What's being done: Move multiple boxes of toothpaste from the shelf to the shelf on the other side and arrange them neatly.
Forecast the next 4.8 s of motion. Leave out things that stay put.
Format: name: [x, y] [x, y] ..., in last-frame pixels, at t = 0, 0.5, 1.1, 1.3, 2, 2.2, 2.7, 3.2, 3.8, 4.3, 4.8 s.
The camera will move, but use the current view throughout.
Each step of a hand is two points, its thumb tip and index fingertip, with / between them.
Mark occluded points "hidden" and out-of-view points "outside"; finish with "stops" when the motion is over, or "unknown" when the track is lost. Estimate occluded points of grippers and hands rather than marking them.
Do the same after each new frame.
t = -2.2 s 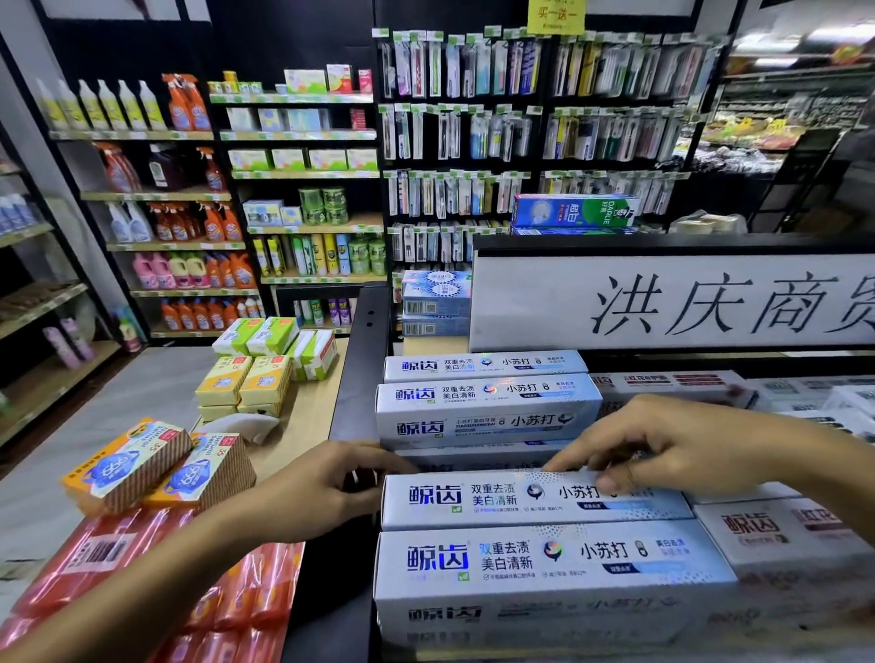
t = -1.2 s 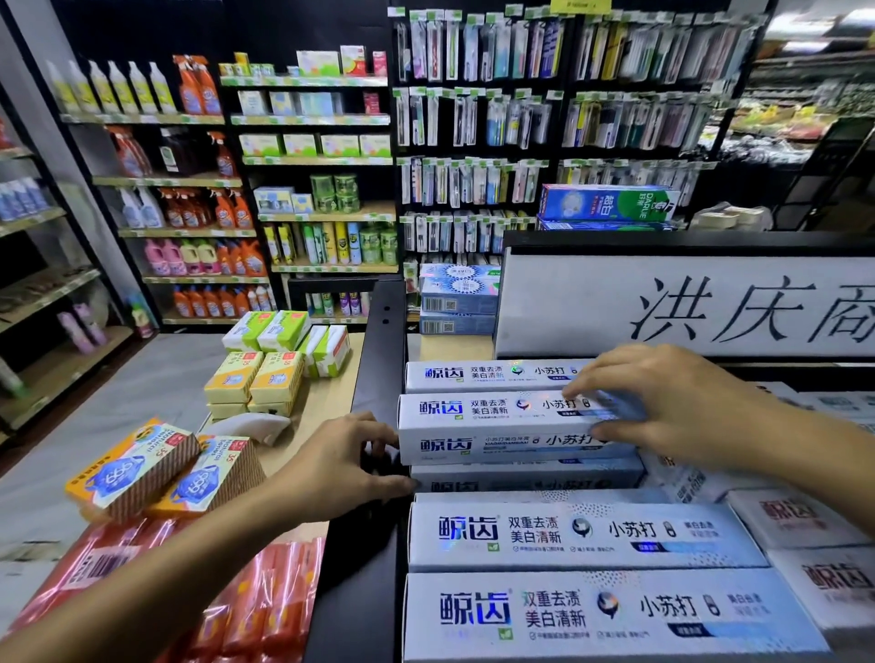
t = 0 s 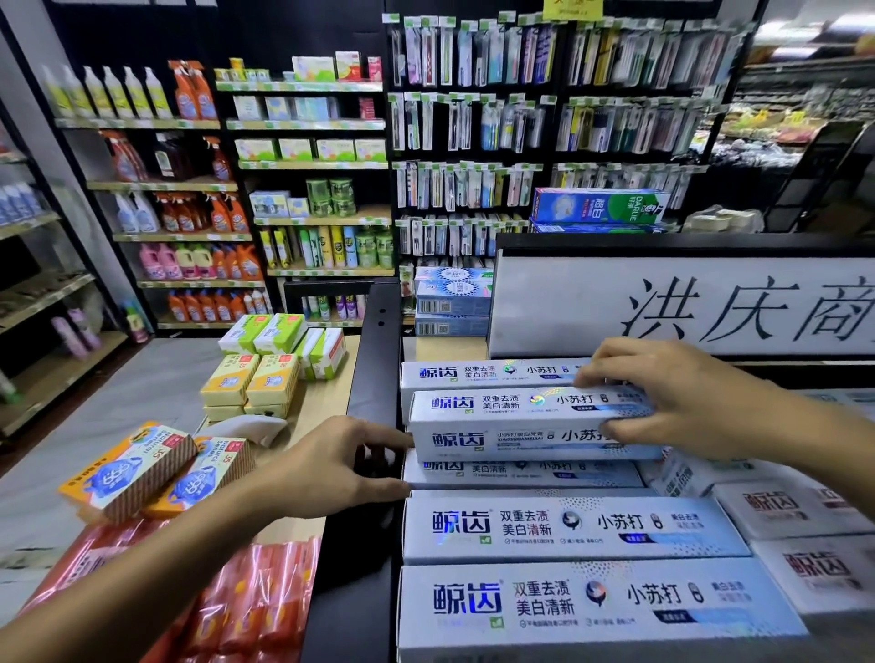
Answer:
light blue toothpaste box: [533, 422] [538, 428] [513, 439] [513, 462] [538, 465] [543, 470] [555, 472] stops
light blue toothpaste box: [506, 373] [506, 373] [506, 373] [506, 373] [506, 373] [506, 373] [506, 373] [506, 391] [526, 346] [535, 387] [527, 419]
left hand: [414, 486]/[429, 454] [410, 481]/[422, 454] [406, 481]/[423, 464] [402, 496]/[420, 464] [413, 436]/[432, 458] [416, 444]/[428, 462] [403, 430]/[404, 420] [420, 444]/[421, 394] [418, 449]/[417, 417] [413, 457]/[422, 423] [402, 433]/[424, 419]
right hand: [597, 428]/[567, 386] [602, 433]/[573, 393] [587, 436]/[553, 394] [583, 461]/[551, 414] [614, 489]/[560, 431] [614, 483]/[563, 439] [621, 477]/[577, 438] [552, 401]/[523, 353] [585, 351]/[563, 310] [591, 382]/[561, 343] [582, 420]/[549, 382]

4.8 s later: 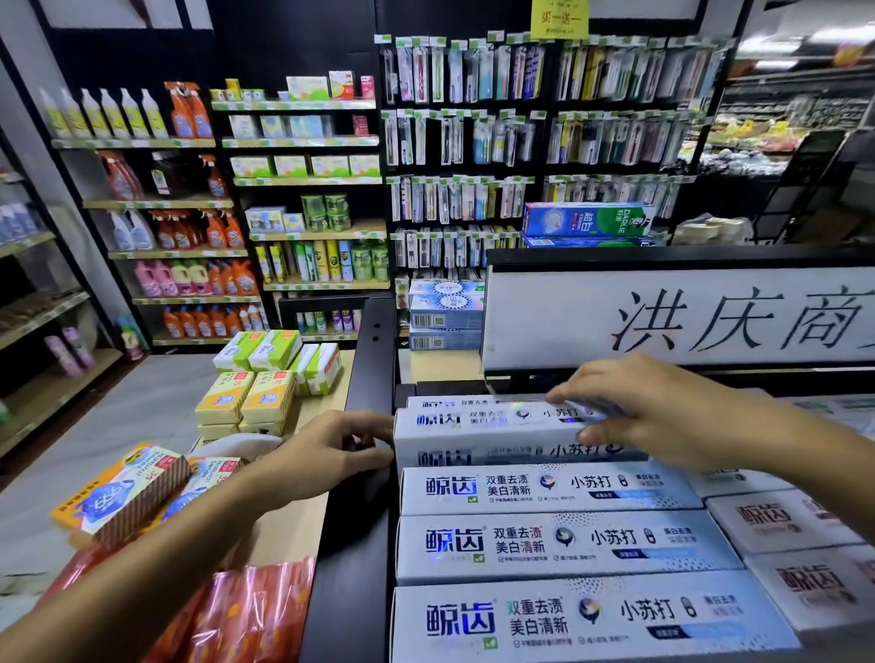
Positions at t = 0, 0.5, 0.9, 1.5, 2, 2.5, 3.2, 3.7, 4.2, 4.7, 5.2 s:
light blue toothpaste box: [520, 433] [523, 445] [531, 446] stops
light blue toothpaste box: [492, 401] [492, 401] [492, 401] [502, 408] [512, 359] [519, 412] [518, 409] [516, 408] [524, 412] stops
left hand: [396, 449]/[418, 434] [391, 438]/[415, 456] [395, 447]/[417, 454] [394, 440]/[414, 445] [400, 438]/[416, 422] [405, 439]/[417, 395] [410, 427]/[437, 419] [418, 418]/[449, 442] [425, 416]/[457, 438] [395, 434]/[457, 443] [409, 440]/[473, 461]
right hand: [574, 433]/[541, 395] [577, 446]/[542, 422] [566, 429]/[546, 425] [558, 417]/[563, 403] [574, 379]/[562, 344] [580, 411]/[564, 408] [578, 414]/[561, 384] [568, 424]/[563, 381] outside/[477, 530] outside/[488, 532] [551, 417]/[573, 387]

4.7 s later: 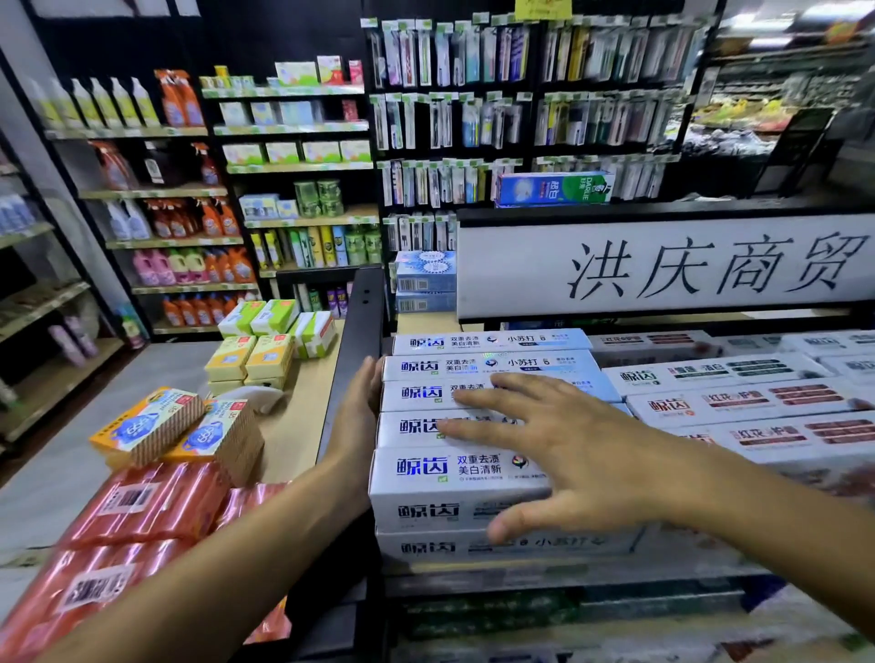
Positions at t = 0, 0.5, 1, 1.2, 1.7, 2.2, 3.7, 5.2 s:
white and green toothpaste box: [711, 372] [711, 372] [711, 372] [711, 372] [711, 372] [691, 371] [865, 213] outside
left hand: [377, 359]/[426, 361] [387, 358]/[439, 372] [403, 345]/[413, 317] [542, 422]/[545, 392] [720, 511]/[690, 411] [733, 437]/[687, 416] [733, 426]/[705, 404] [864, 251]/[810, 246]
right hand: [487, 513]/[444, 410] [507, 343]/[532, 328] [648, 250]/[619, 269] [769, 272]/[732, 310] [857, 361]/[819, 360] [756, 374]/[721, 358] outside/[861, 232] outside

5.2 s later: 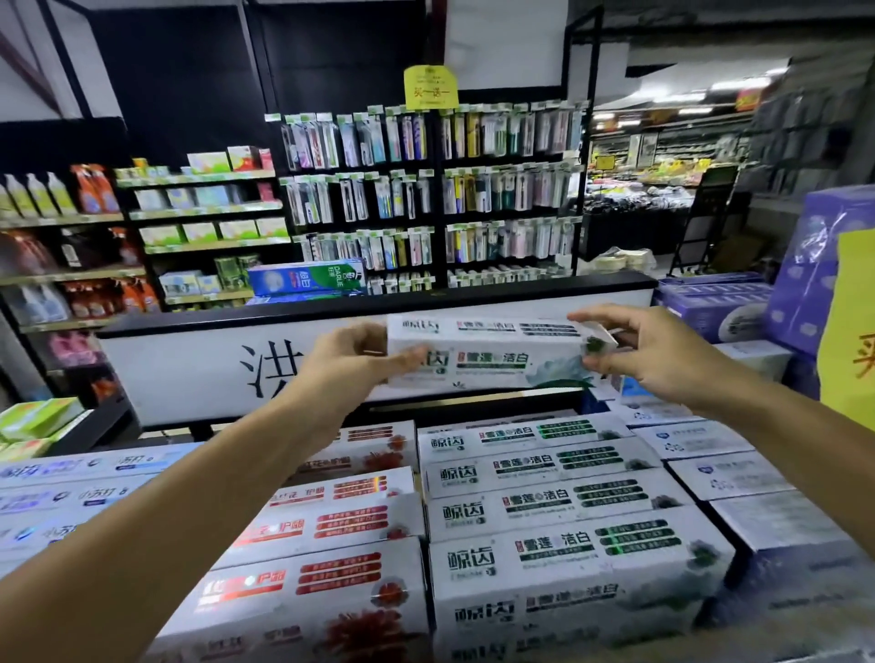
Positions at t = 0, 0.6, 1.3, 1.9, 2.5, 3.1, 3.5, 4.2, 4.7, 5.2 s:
white and green toothpaste box: [499, 350] [493, 400] [500, 414] [518, 410] stops
white toothpaste box with blue patch: [731, 360] [731, 360] [731, 360] [731, 360] [731, 360] [731, 360] [731, 360] [731, 360] [731, 360] [685, 384]
left hand: [420, 356]/[411, 346] [420, 415]/[418, 388] [429, 435]/[432, 416] [488, 415]/[476, 400] [476, 404]/[478, 404] [474, 441]/[479, 405] [501, 455]/[485, 426] [550, 524]/[566, 440] [488, 479]/[493, 439] [477, 489]/[496, 457]
right hand: [581, 366]/[563, 316] [571, 404]/[544, 373] [589, 385]/[560, 375] [571, 466]/[568, 421] [570, 467]/[567, 420] [568, 464]/[571, 421] [562, 471]/[564, 449] [554, 467]/[553, 464] [678, 369]/[623, 334] [710, 387]/[656, 354]

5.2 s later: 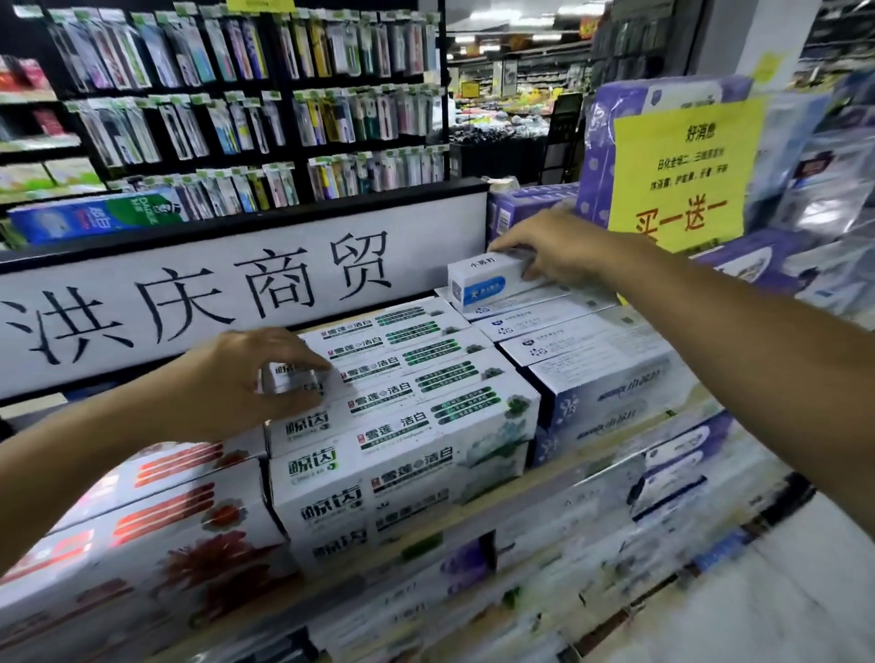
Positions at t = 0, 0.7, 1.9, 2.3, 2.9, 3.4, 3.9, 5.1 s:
white and red toothpaste box: [6, 394] [6, 394] outside outside [7, 424] [8, 451] [49, 460] [96, 455]
left hand: [320, 400]/[341, 367] [159, 396]/[180, 364] [48, 380]/[69, 339] [18, 369]/[49, 328] [17, 420]/[60, 391] outside/[31, 421] [17, 490]/[45, 455] [53, 650]/[109, 437]
right hand: [536, 275]/[492, 253] [392, 309]/[378, 285] [133, 524]/[128, 453] [165, 376]/[156, 321] [193, 381]/[174, 341] [187, 425]/[151, 373] [186, 434]/[163, 412] [185, 578]/[61, 465]

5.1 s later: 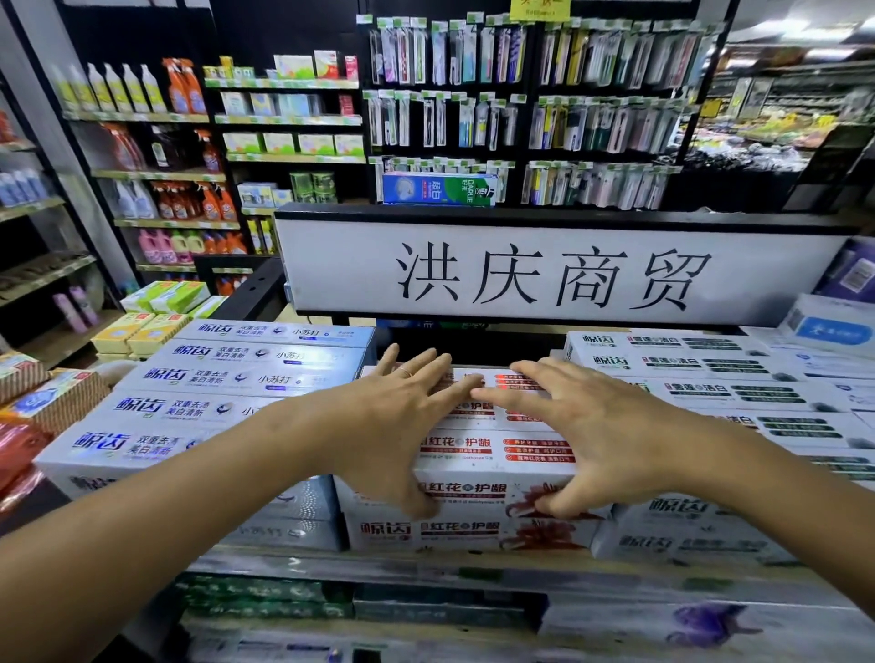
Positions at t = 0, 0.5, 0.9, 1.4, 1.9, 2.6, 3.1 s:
left hand: [441, 516]/[484, 371] [463, 513]/[516, 397] [482, 496]/[555, 417] [467, 502]/[509, 375] [468, 529]/[484, 373] [519, 513]/[513, 364] [869, 461]/[838, 410]
right hand: [538, 510]/[478, 383] [467, 347]/[469, 345] [480, 404]/[475, 405] [461, 357]/[461, 366] [530, 459]/[485, 358] [525, 511]/[497, 367] outside/[853, 480]

